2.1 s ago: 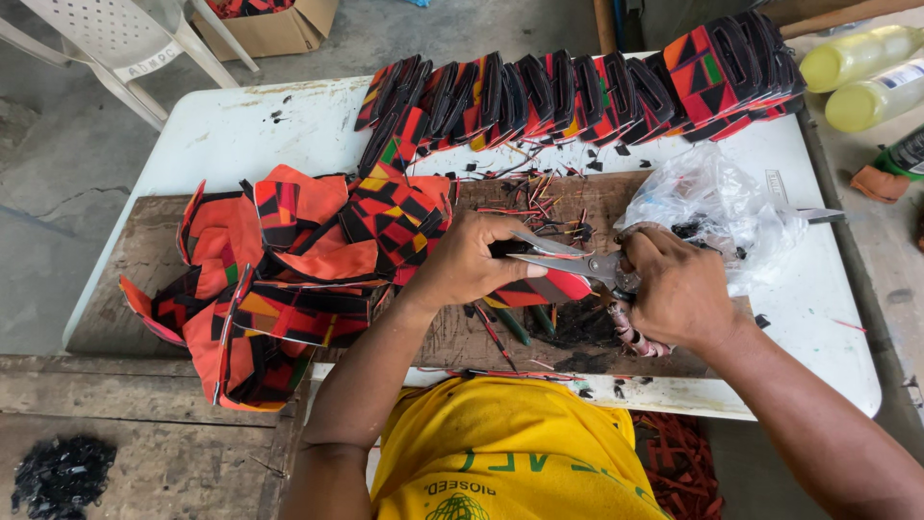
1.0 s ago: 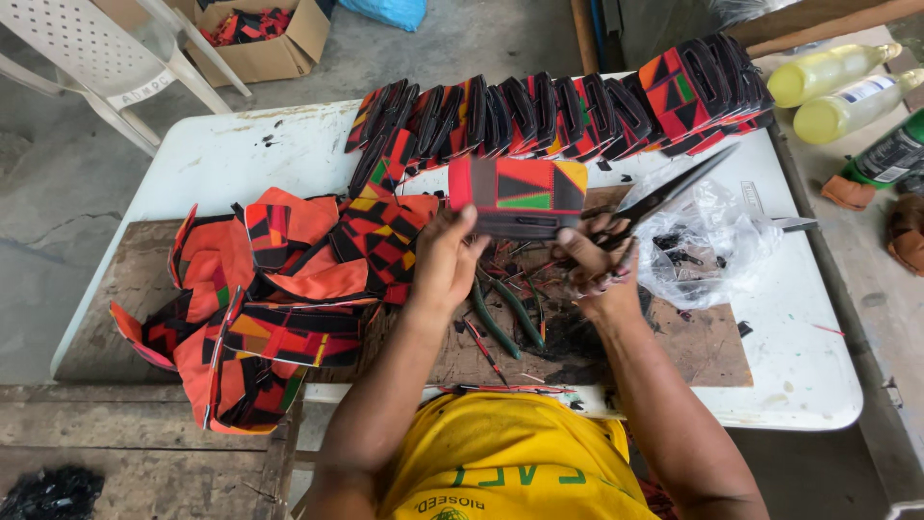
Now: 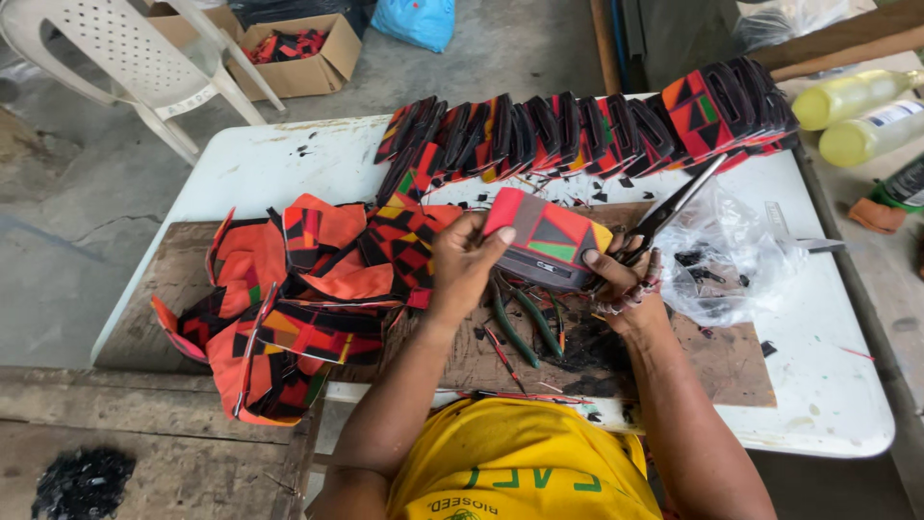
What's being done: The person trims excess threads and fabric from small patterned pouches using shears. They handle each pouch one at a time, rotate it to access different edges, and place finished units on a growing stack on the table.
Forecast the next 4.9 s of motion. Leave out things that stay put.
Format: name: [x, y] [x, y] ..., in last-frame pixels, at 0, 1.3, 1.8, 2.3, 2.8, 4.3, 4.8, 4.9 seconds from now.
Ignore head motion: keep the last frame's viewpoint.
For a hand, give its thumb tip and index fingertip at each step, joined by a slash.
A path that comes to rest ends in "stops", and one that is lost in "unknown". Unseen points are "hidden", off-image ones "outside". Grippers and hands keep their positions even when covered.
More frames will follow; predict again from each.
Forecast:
large metal shears with wrapped handles: [648, 228] [635, 239] [643, 244] [591, 285] [591, 289] [623, 221] [636, 221] [641, 220]
patterned red and black pouch: [546, 241] [533, 281] [528, 275] [536, 289] [536, 294] [532, 196] [535, 254] [538, 258]
left hand: [509, 234]/[506, 227] [532, 250]/[536, 246] [525, 252]/[529, 245] [537, 271]/[544, 259] [541, 277]/[544, 265] [543, 229]/[539, 204] [533, 279]/[537, 260] [533, 280]/[536, 261]
right hand: [590, 254]/[623, 254] [574, 266]/[596, 253] [586, 280]/[610, 265] [583, 312]/[607, 270] [590, 314]/[619, 288] [566, 250]/[591, 246] [571, 254]/[600, 241] [571, 254]/[600, 242]

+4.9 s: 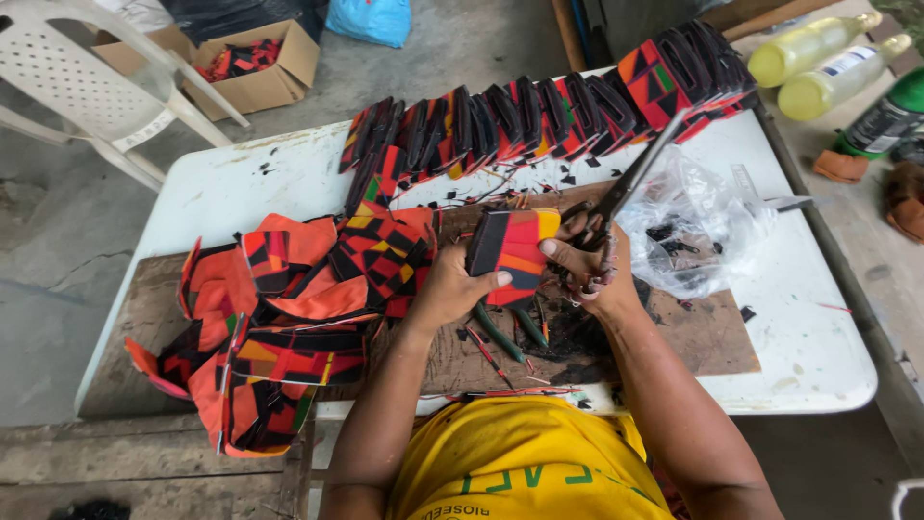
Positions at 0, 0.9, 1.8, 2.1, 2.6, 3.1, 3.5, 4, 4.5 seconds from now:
large metal shears with wrapped handles: [611, 205] [584, 211] [596, 218] [600, 212] [585, 215] [533, 249] [531, 254] stops
patterned red and black pouch: [511, 254] [491, 222] [505, 258] [505, 255] [461, 223] [421, 171] [428, 174] [423, 169] [441, 177]
left hand: [508, 277]/[510, 257] [473, 220]/[488, 213] [472, 257]/[495, 238] [493, 275]/[497, 251] [482, 251]/[471, 215] [453, 205]/[438, 171] [461, 209]/[451, 180] [453, 206]/[446, 169] [466, 211]/[456, 166]
right hand: [545, 246]/[573, 231] [564, 223]/[552, 232] [544, 258]/[562, 242] [541, 252]/[564, 237] [528, 259]/[553, 242] [514, 282]/[522, 275] [505, 280]/[516, 273] [510, 286]/[521, 294] [512, 288]/[518, 289]

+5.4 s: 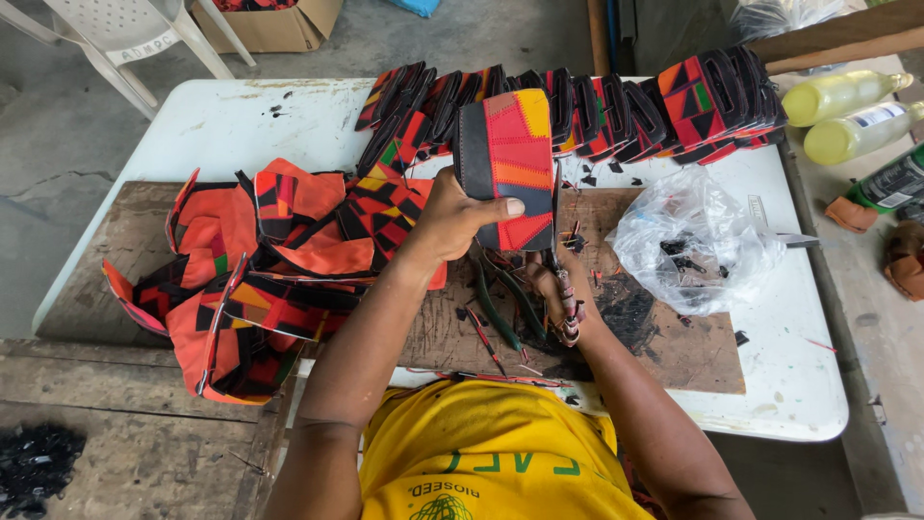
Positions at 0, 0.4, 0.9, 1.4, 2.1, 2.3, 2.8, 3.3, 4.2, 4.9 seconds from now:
large metal shears with wrapped handles: [556, 246] [560, 246] [581, 243] [584, 244] [605, 234] [603, 230] [601, 224] [691, 199] [670, 197] [565, 241]
patterned red and black pouch: [505, 169] [506, 166] [522, 190] [525, 189] [536, 236] [532, 235] [531, 247] [530, 259] [526, 259] [508, 229]
left hand: [517, 207]/[521, 167] [517, 205]/[521, 165] [529, 225]/[535, 188] [530, 214]/[533, 181] [535, 255]/[542, 223] [531, 257]/[538, 222] unknown
right hand: [533, 267]/[535, 266] [530, 266]/[532, 276] [534, 253]/[532, 244] [537, 261]/[536, 262] [549, 250]/[542, 222] [545, 249]/[540, 231] [548, 253]/[544, 256] [575, 236]/[595, 231] [572, 237]/[595, 232] [541, 270]/[538, 258]

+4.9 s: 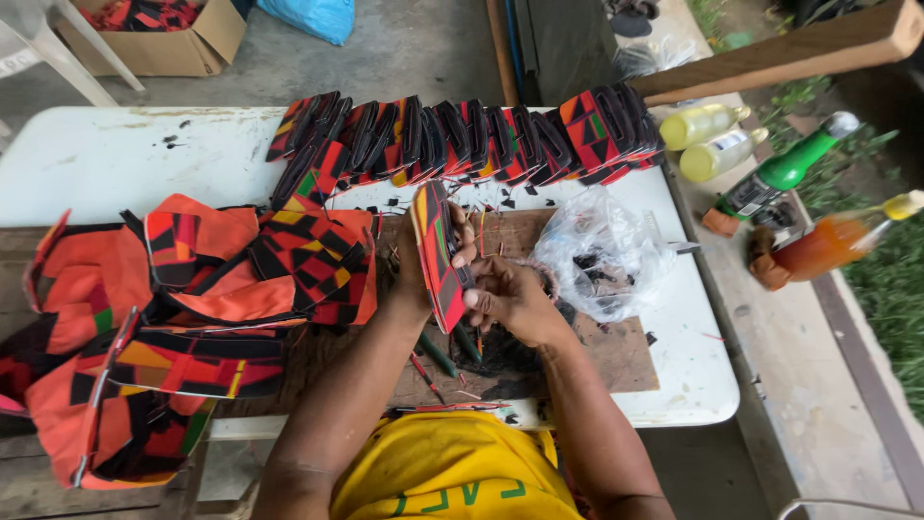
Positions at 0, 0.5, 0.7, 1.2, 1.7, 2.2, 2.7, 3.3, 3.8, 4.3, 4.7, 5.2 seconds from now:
large metal shears with wrapped handles: [484, 277] [484, 277] [484, 277] [484, 277] [484, 277] [485, 288] [498, 293] hidden hidden [508, 279] [529, 277] [637, 221]
patterned red and black pouch: [437, 256] [452, 339] [471, 234] [608, 117] [600, 135] stops
patterned red and black pouch: hidden hidden hidden hidden hidden hidden [336, 195] [494, 303] [497, 294] [451, 368] [447, 350] [520, 214]
chain of joined orange and patterned pouches: [180, 321] [180, 321] [180, 321] [180, 321] [180, 321] [186, 330] [196, 335] [215, 346] [190, 325] [192, 311] [205, 318] [228, 309]
left hand: [409, 203]/[459, 217] [445, 189]/[457, 185] [414, 201]/[423, 195] [436, 295]/[441, 296] [453, 347]/[445, 342] [348, 325]/[326, 278] [353, 195]/[348, 193] [514, 355]/[507, 306] [316, 253]/[319, 235] [341, 283]/[339, 232] [377, 240]/[392, 223] [423, 155]/[410, 135]
right hand: [472, 292]/[469, 280] [477, 303]/[481, 281] [536, 229]/[536, 216] [639, 119]/[655, 130] [527, 280]/[535, 269] [518, 312]/[528, 282] [518, 313]/[523, 281] [515, 276]/[510, 266] [546, 250]/[561, 228] [523, 308]/[528, 278] [523, 309]/[528, 289] [529, 271]/[513, 294]

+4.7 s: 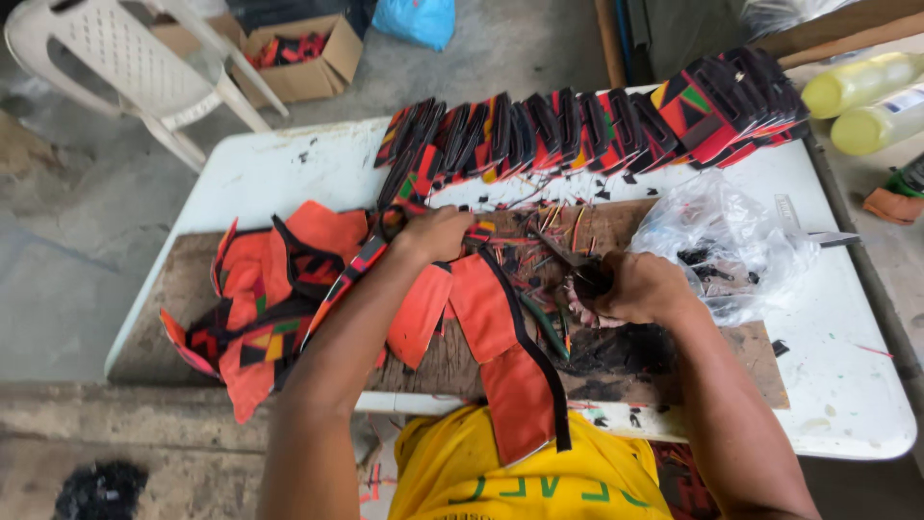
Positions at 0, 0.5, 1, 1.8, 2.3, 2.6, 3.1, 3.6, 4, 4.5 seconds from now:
large metal shears with wrapped handles: [577, 266] [619, 215] [556, 221] [570, 214] [586, 190] [538, 222] [687, 183] [713, 190] [666, 193] [694, 191]
patterned red and black pouch: [505, 339] [561, 200] [601, 190] [648, 201] [600, 203] [600, 203] [600, 203] [582, 255] [637, 172] [628, 177]
chain of joined orange and patterned pouches: [310, 303] [320, 293] [340, 289] [344, 286] [331, 276] [328, 273] [308, 295] stops
left hand: [454, 236]/[468, 220] [492, 151]/[479, 133] [516, 183]/[507, 160] [541, 207]/[541, 205] [426, 161]/[422, 148] [428, 165]/[418, 154] [514, 234]/[529, 203] [539, 211]/[544, 207] [550, 193]/[531, 163] [565, 231]/[553, 214]
right hand: [600, 305]/[607, 285] [598, 264]/[582, 287] [547, 243]/[528, 273] [546, 238]/[541, 250] [594, 224]/[550, 252] [561, 247]/[522, 281] [637, 212]/[638, 221] [656, 210]/[659, 223] [599, 222]/[613, 217] [618, 227]/[636, 216]

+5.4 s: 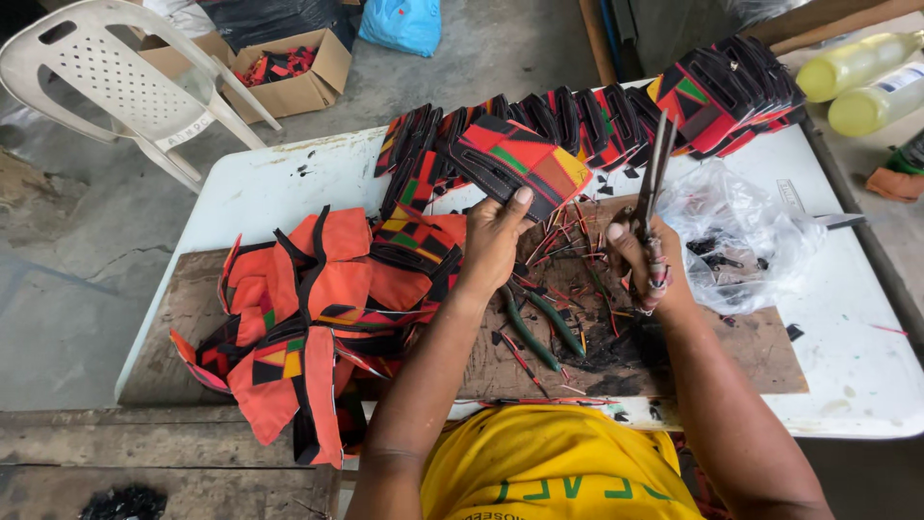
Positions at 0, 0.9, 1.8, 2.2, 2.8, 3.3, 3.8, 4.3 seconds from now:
large metal shears with wrapped handles: [644, 214] [642, 206] [626, 225] [629, 240] [618, 231] [623, 232] [627, 228] [630, 228]
patterned red and black pouch: [520, 166] [517, 196] [554, 254] [511, 264] [536, 273] [524, 278] [539, 268] [555, 276]
left hand: [523, 192]/[536, 185] [550, 226]/[543, 210] [544, 248]/[526, 204] [528, 244]/[529, 212] [540, 251]/[547, 219] [526, 255]/[539, 225] [527, 261]/[542, 237] [547, 258]/[559, 240]
right hand: [611, 229]/[615, 234] [638, 220]/[611, 235] [579, 260]/[597, 250] [641, 260]/[655, 235] [650, 252]/[655, 229] [645, 250]/[657, 222] [650, 252]/[666, 222] [661, 243]/[674, 222]

